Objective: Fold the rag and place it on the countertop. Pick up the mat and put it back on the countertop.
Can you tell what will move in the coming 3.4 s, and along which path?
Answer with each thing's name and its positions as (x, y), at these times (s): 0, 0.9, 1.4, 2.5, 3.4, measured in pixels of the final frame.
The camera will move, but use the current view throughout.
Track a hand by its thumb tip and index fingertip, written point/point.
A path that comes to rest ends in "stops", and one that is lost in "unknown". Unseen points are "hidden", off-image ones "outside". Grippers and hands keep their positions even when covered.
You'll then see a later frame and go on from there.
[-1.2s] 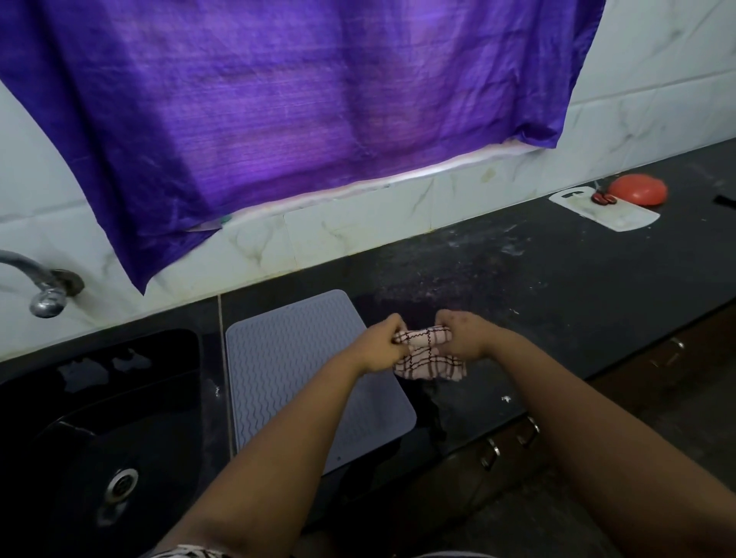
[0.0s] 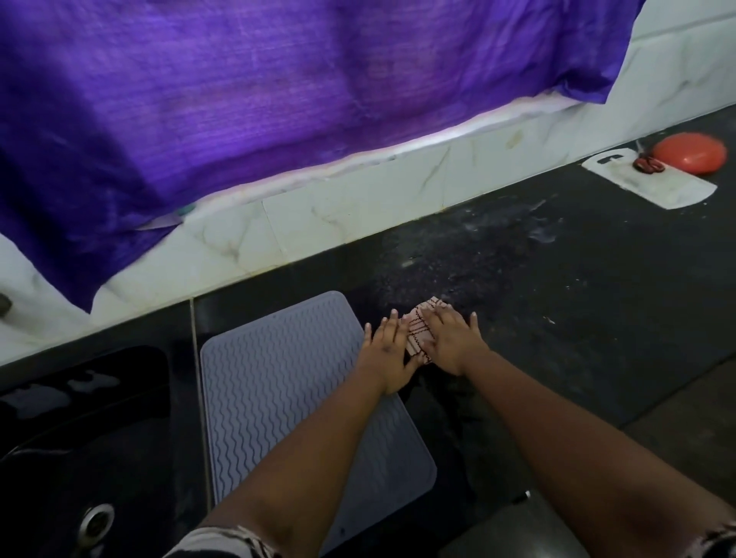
gray ridged drying mat: (308, 408) (306, 420) (285, 386) (288, 374) (302, 407)
left hand: (419, 353)/(403, 314) outside/(302, 500) (245, 476)/(249, 453) (264, 480)/(257, 473) outside/(257, 505)
right hand: (424, 338)/(425, 305) (352, 555)/(341, 499) (345, 416)/(346, 392) (359, 427)/(349, 413) (403, 478)/(366, 437)

